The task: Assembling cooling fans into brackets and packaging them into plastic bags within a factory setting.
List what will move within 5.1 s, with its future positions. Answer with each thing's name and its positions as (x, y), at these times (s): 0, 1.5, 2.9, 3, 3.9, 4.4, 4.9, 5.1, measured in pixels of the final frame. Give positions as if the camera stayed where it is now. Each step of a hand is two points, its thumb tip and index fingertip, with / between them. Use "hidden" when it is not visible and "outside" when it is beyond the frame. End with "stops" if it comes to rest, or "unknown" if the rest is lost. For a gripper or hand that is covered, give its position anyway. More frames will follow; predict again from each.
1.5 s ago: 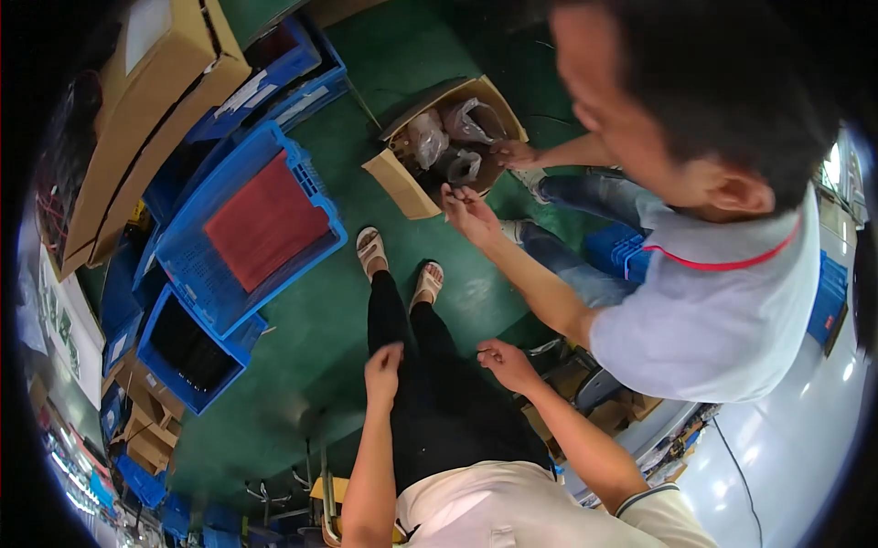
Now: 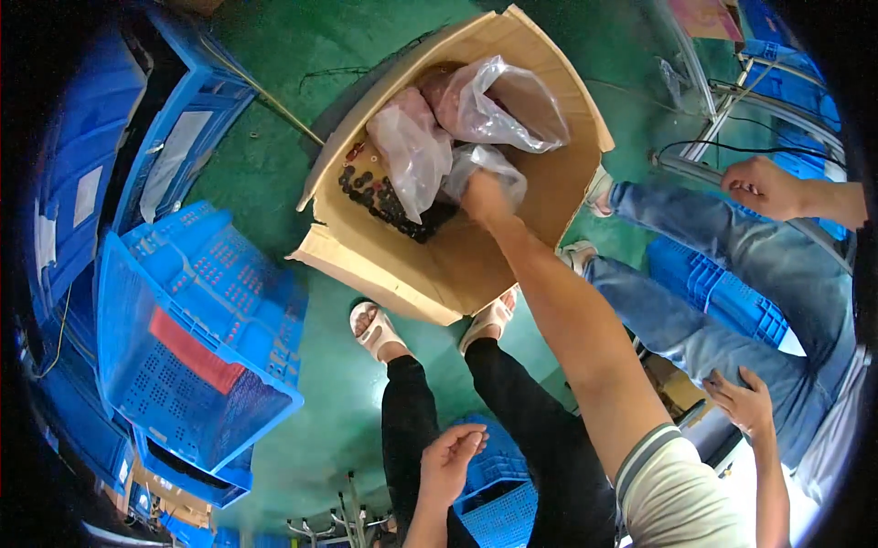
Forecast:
small black round cap: hidden (514, 287) (502, 349) (501, 349) (496, 381) (491, 364) (424, 373) (424, 380)
small black round cap: hidden (572, 285) (565, 344) (564, 346) (571, 389) hidden hidden hidden
left hand: (473, 437)/(477, 429) (496, 272)/(520, 258) (483, 371)/(496, 315) (485, 375)/(494, 316) (497, 410)/(500, 349) (448, 343)/(492, 349) (409, 346)/(431, 354) (406, 366)/(427, 370)
right hand: (464, 188)/(466, 184) (595, 291)/(562, 256) (582, 360)/(563, 301) (578, 365)/(562, 306) (536, 412)/(545, 356) (490, 446)/(481, 416) (468, 186)/(470, 179) (464, 200)/(465, 197)

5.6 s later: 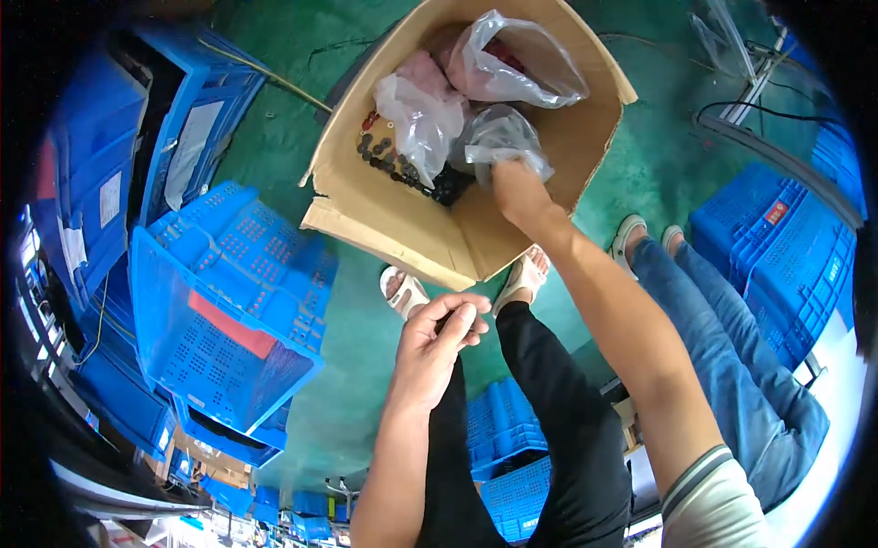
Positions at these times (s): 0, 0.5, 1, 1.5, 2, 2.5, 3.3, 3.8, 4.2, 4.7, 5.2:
small black round cap: (441, 301) (453, 248) (507, 290) (467, 189) (467, 172) (466, 187) (462, 195) hidden hidden hidden hidden
small black round cap: hidden (532, 227) (557, 281) (536, 236) (519, 203) (505, 178) (505, 178) hidden hidden hidden hidden
left hand: (465, 307)/(482, 304) (485, 235)/(487, 224) (542, 282)/(539, 264) (489, 188)/(491, 185) (485, 170)/(486, 165) (466, 172)/(476, 167) (476, 181)/(477, 173) (473, 164)/(474, 158) (419, 109)/(415, 114) (468, 135)/(442, 126) (446, 81)/(405, 47)
right hand: (505, 183)/(498, 182) (544, 225)/(524, 213) (565, 284)/(556, 266) (503, 209)/(498, 209) (493, 172)/(488, 177) (521, 170)/(505, 167) (510, 178)/(502, 168) (531, 276)/(534, 248) (496, 383)/(507, 363) (510, 418)/(522, 400) (465, 449)/(469, 434)

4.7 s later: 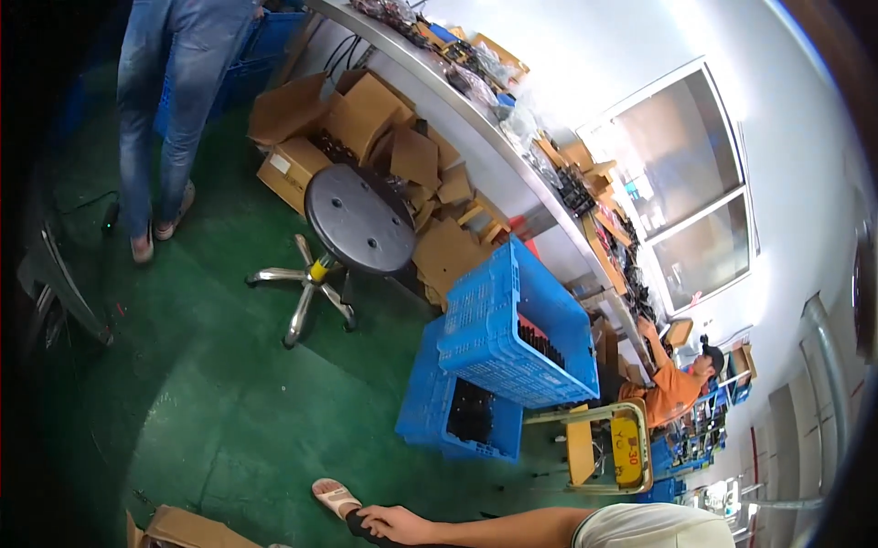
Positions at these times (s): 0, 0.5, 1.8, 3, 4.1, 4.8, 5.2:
clear plastic bag of black caps: hidden hidden (533, 188) (533, 93) (525, 93) (497, 103) (480, 110)
left hand: (211, 533)/(215, 543) outside (534, 203)/(527, 203) (539, 86)/(540, 81) (519, 81)/(518, 78) (485, 121)/(478, 119) (485, 116)/(482, 118)
right hand: (375, 525)/(358, 514) outside (544, 212)/(527, 210) (546, 101)/(534, 100) (532, 108)/(525, 108) stops

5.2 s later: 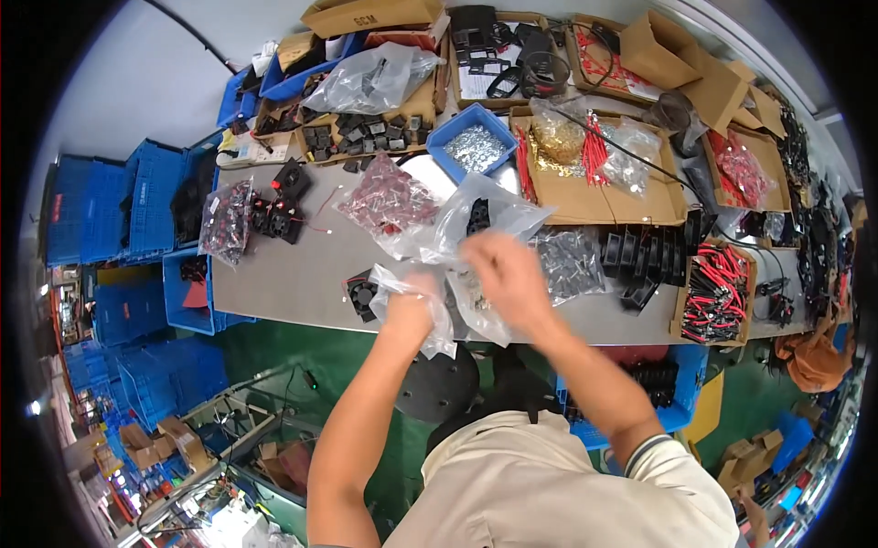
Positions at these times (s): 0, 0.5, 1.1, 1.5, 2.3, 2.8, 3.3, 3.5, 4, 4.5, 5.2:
handful of black round caps: hidden hidden (392, 345) (397, 361) (364, 344) (388, 317) (396, 327) (393, 330) (400, 330) (399, 325) (406, 315)
small black round cap: hidden hidden hidden (479, 310) (485, 331) (541, 294) hidden hidden hidden hidden hidden
small black round cap: hidden hidden hidden hidden hidden hidden hidden hidden (497, 204) (507, 210) (528, 216)
left hand: (431, 295)/(431, 290) (428, 326)/(433, 318) (380, 337)/(394, 321) (395, 357)/(400, 337) (370, 339)/(371, 320) (404, 313)/(405, 301) (386, 308)/(402, 308) (364, 309)/(399, 310) (387, 325)/(402, 314) (392, 319)/(402, 310) (395, 320)/(405, 305)
right hand: (467, 262)/(467, 251) (483, 213)/(484, 211) (525, 225)/(520, 207) (488, 316)/(472, 294) (482, 344)/(472, 322) (547, 301)/(540, 276) (488, 213)/(484, 209) (493, 210)/(489, 204) (493, 214)/(491, 203) (521, 209)/(510, 206) (536, 216)/(524, 201)

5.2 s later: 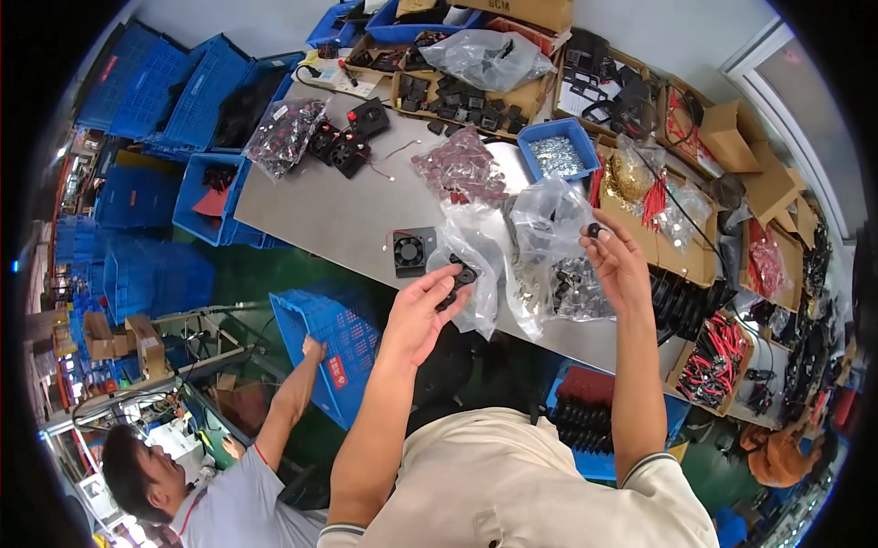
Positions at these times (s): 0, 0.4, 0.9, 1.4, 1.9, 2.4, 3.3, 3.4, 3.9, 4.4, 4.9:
clear plastic bag of black caps: (472, 274) (472, 274) (472, 274) (472, 274) (472, 274) (470, 256) stops
small black round cap: (594, 230) (586, 237) (587, 212) (563, 206) hidden hidden hidden hidden hidden hidden hidden
left hand: (447, 282)/(456, 272) (463, 285)/(464, 268) (447, 320)/(449, 298) (432, 405)/(431, 392) (411, 355)/(410, 337) (361, 266)/(347, 254) (338, 229)/(323, 222) (334, 231)/(320, 223) (332, 234)/(320, 226) (331, 232)/(318, 225) (346, 233)/(328, 218)
right hand: (603, 232)/(594, 216) (596, 241)/(584, 222) (584, 222)/(582, 203) (575, 214)/(579, 192) (525, 362)/(540, 334) (497, 285)/(493, 276) unknown

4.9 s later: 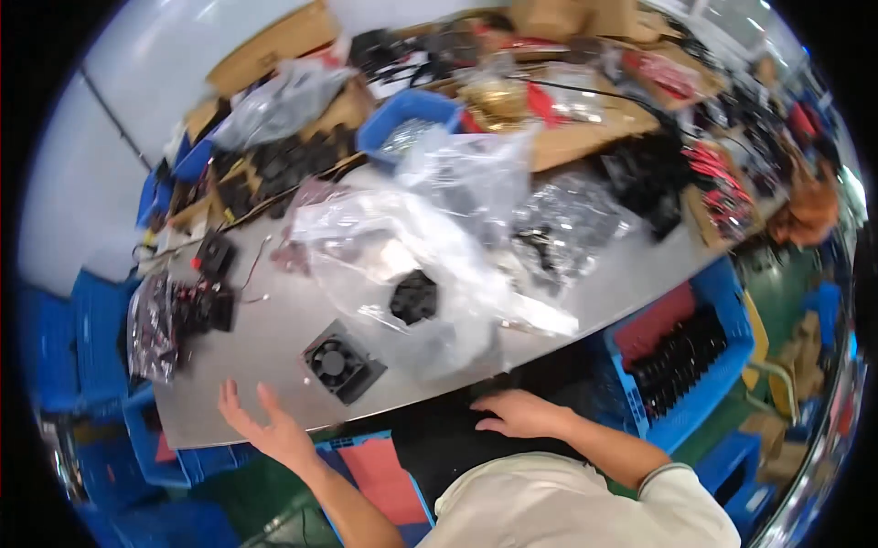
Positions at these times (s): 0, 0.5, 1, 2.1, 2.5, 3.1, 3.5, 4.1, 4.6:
clear plastic bag of black caps: (398, 281) (440, 275) (255, 195) (226, 267) stops
black cooling fan on bracket: (343, 362) (343, 362) (343, 362) (343, 362) (351, 354) (410, 330) (406, 330) (379, 350) (379, 350)
left hand: (262, 389)/(230, 382) (401, 225)/(364, 181) (147, 69)/(157, 59) (53, 303)/(65, 273) (368, 388)/(329, 328) (417, 360)/(397, 303) (424, 346)/(384, 303) (388, 450)/(372, 449) (434, 460)/(431, 453)
right hand: (480, 427)/(477, 409) (471, 300)/(489, 258) (218, 64)/(281, 57) (340, 517)/(323, 500) (607, 245)/(599, 230) (559, 242)/(556, 231) (576, 220)/(573, 212) (589, 205)/(587, 193) (665, 153)/(650, 148)

